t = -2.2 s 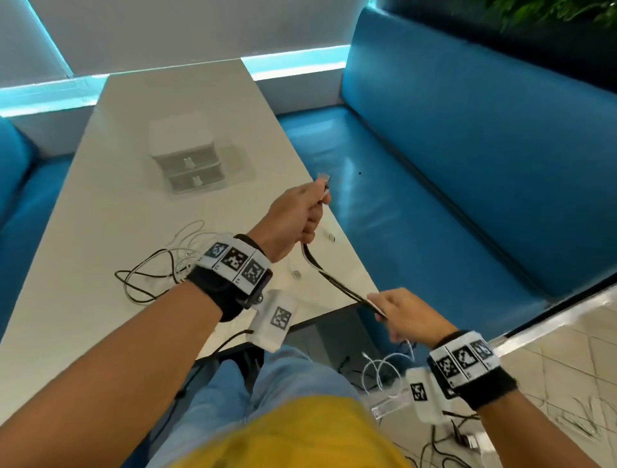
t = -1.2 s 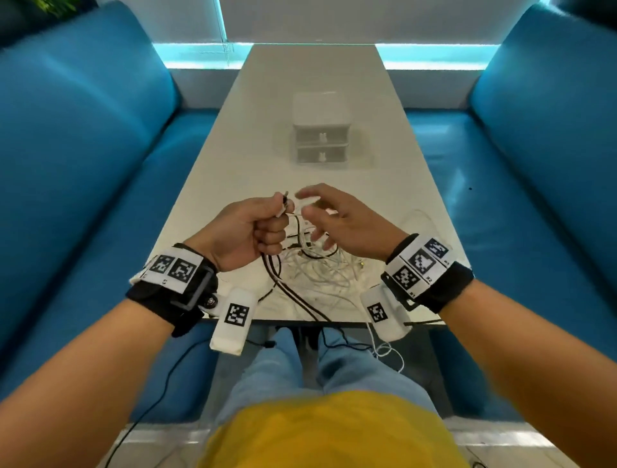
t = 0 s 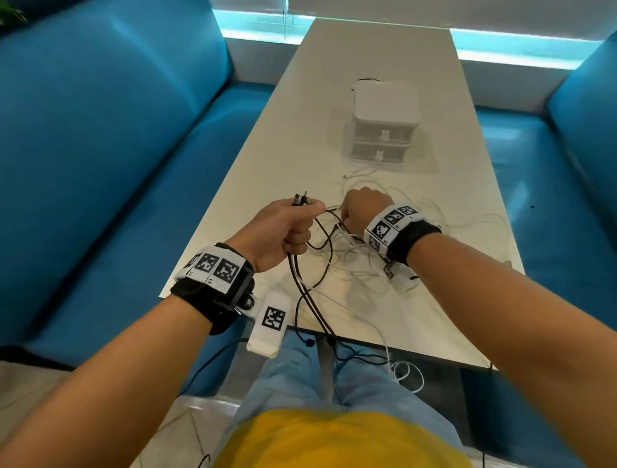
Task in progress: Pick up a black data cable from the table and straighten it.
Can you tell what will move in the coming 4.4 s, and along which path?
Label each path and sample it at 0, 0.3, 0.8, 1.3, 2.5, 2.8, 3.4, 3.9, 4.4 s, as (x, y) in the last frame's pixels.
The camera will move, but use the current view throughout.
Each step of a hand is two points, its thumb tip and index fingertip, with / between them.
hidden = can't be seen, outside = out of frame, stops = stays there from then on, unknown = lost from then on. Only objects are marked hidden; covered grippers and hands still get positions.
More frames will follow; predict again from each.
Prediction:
bundle of black and white data cables: (298, 278) (308, 270) (321, 320) (337, 257) (328, 251) (333, 261) (310, 258) (320, 255) (335, 273)
black data cable: (328, 236) (347, 234) (376, 202) (393, 250) (383, 225) (394, 210) (371, 202) (371, 202) (451, 181)
left hand: (320, 207)/(316, 210) (338, 202)/(340, 201) (344, 229)/(336, 233) (349, 203)/(359, 185) (355, 186)/(359, 174) (384, 197)/(374, 205) (308, 157)/(322, 166) (338, 162)/(349, 154) (390, 210)/(391, 211)
right hand: (342, 222)/(345, 217) (344, 212)/(346, 211) (432, 114)/(439, 114) (368, 191)/(366, 184) (375, 186)/(370, 183) (380, 169)/(378, 153) (403, 215)/(401, 224) (365, 212)/(366, 224) (390, 162)/(377, 172)

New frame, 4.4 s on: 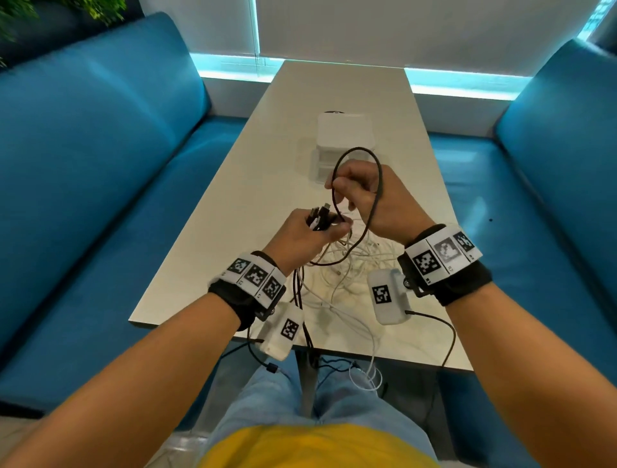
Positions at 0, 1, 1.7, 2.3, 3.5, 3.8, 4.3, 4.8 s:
bundle of black and white data cables: (298, 285) (267, 269) (263, 268) (267, 271) (303, 299) (294, 313) (288, 293) (286, 307)
black data cable: (376, 193) (301, 210) (304, 204) (308, 198) (367, 177) (399, 169) (351, 279) (387, 189)
left hand: (344, 224)/(345, 225) (255, 181)/(262, 183) (251, 178)/(257, 179) (257, 185)/(261, 185) (348, 238)/(350, 243) (330, 224)/(331, 233) (331, 224)/(330, 232) (319, 233)/(315, 239)
right hand: (337, 181)/(327, 190) (373, 220)/(372, 220) (323, 240)/(327, 220) (317, 178)/(297, 178) (413, 122)/(405, 120) (434, 155)/(449, 142) (342, 206)/(337, 212) (402, 176)/(403, 144)

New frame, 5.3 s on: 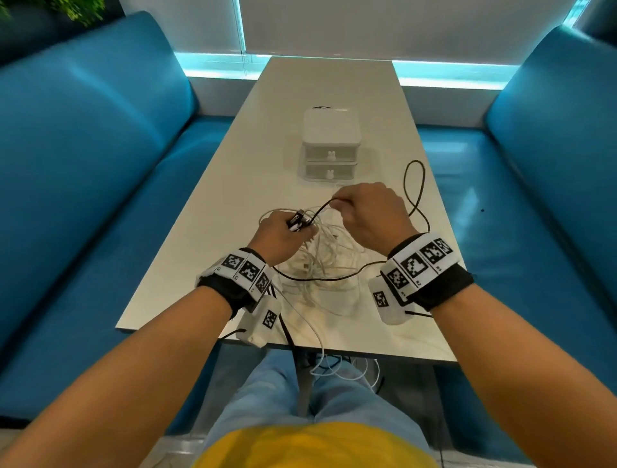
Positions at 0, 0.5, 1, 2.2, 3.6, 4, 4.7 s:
bundle of black and white data cables: (278, 307) (276, 275) (282, 267) (295, 295) (509, 334) (516, 347) (529, 355)
black data cable: (413, 205) (418, 254) (426, 266) (420, 286) hidden hidden hidden
left hand: (315, 226)/(305, 236) (318, 217)/(308, 228) (305, 192)/(319, 184) (359, 202)/(326, 216) (604, 249)/(562, 280) (612, 286)/(611, 322) outside/(582, 304)
right hand: (333, 198)/(329, 202) (412, 209)/(405, 220) (408, 271)/(403, 274) (421, 297)/(414, 299) (461, 350)/(477, 376) (474, 448)/(466, 416) (551, 335)/(543, 326)

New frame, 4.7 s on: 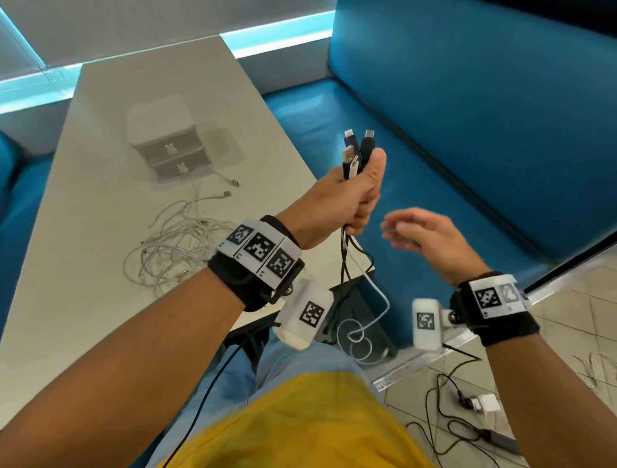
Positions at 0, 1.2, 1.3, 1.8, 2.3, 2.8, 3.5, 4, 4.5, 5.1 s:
bundle of black and white data cables: (347, 251) (314, 252) (314, 251) (324, 240) (299, 236) (354, 237) (309, 172) (310, 183) (307, 211) (311, 216)
left hand: (383, 150)/(360, 193) (337, 196)/(341, 201) (343, 195)/(345, 198) (340, 128)/(337, 166) (299, 185)/(275, 194) (344, 222)/(325, 233) (274, 100)/(276, 130) (288, 109)/(282, 142) (303, 123)/(294, 153) (324, 126)/(310, 156)
right hand: (389, 227)/(381, 223) (319, 154)/(307, 152) (321, 149)/(306, 149) (336, 145)/(299, 147) (344, 229)/(352, 243) (349, 194)/(354, 201) (355, 260)/(342, 260) (343, 302)/(343, 302) (353, 306)/(345, 316) (396, 331)/(404, 337)

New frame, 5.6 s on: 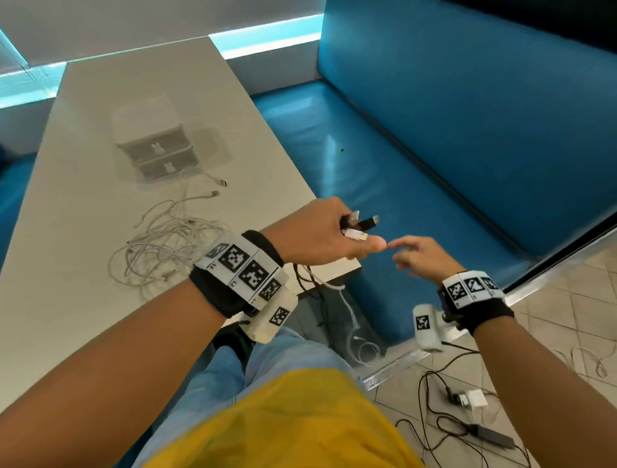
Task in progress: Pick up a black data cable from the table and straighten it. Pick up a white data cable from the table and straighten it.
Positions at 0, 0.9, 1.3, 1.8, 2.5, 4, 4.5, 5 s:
bundle of black and white data cables: (313, 273) (225, 276) (187, 318) (148, 330) (147, 334) (160, 291) (120, 271) (162, 276)
white data cable: hidden hidden hidden hidden (199, 244) (151, 212) (149, 218) (165, 200)
left hand: (386, 243)/(342, 253) (226, 219)/(231, 224) (175, 263)/(185, 258) (136, 257)/(151, 276) (130, 265)/(146, 268) (151, 213)/(155, 215) (25, 189)/(59, 203) (158, 212)/(159, 198)
right hand: (397, 259)/(386, 251) (196, 191)/(197, 176) (85, 254)/(108, 273) (167, 235)/(164, 222) (204, 242)/(202, 246) (151, 228)/(158, 207) (203, 224)/(203, 223) (155, 188)/(147, 188)

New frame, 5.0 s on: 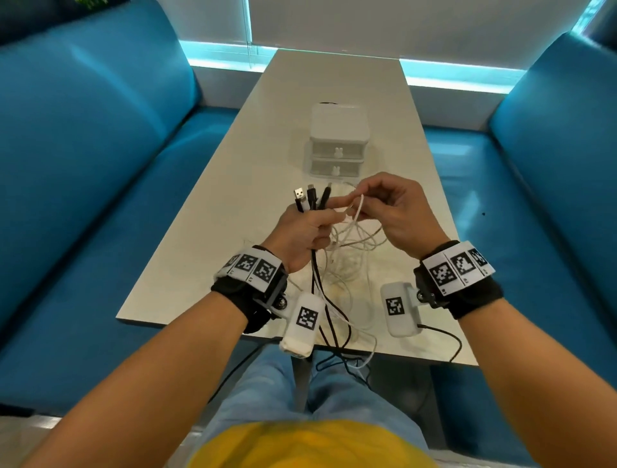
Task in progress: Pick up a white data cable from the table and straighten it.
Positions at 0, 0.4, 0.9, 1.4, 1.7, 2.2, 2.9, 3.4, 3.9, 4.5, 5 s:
bundle of black and white data cables: (317, 275) (322, 274) (322, 264) (309, 295) (310, 288) (300, 294) (299, 290) (300, 296) (298, 293) (413, 291) (521, 349)
white data cable: (357, 212) (328, 226) (348, 183) (409, 181) (431, 211) (501, 179) (360, 222) (361, 221) (403, 177) (517, 365) (510, 403)
left hand: (342, 219)/(349, 207) (345, 192)/(350, 196) (330, 162)/(344, 159) (358, 229)/(350, 240) (355, 220)/(352, 224) (338, 229)/(333, 233) (350, 237)/(334, 239) (352, 244)/(330, 249) (343, 233)/(342, 232) (465, 196)/(449, 240) outside/(574, 309)
right hand: (356, 200)/(351, 198) (336, 234)/(336, 218) (349, 217)/(341, 207) (388, 156)/(387, 147) (358, 202)/(358, 180) (435, 138)/(430, 131) (357, 218)/(353, 218) (364, 225)/(350, 201) (429, 166)/(414, 173) (559, 345)/(547, 347) (477, 353)/(471, 332)

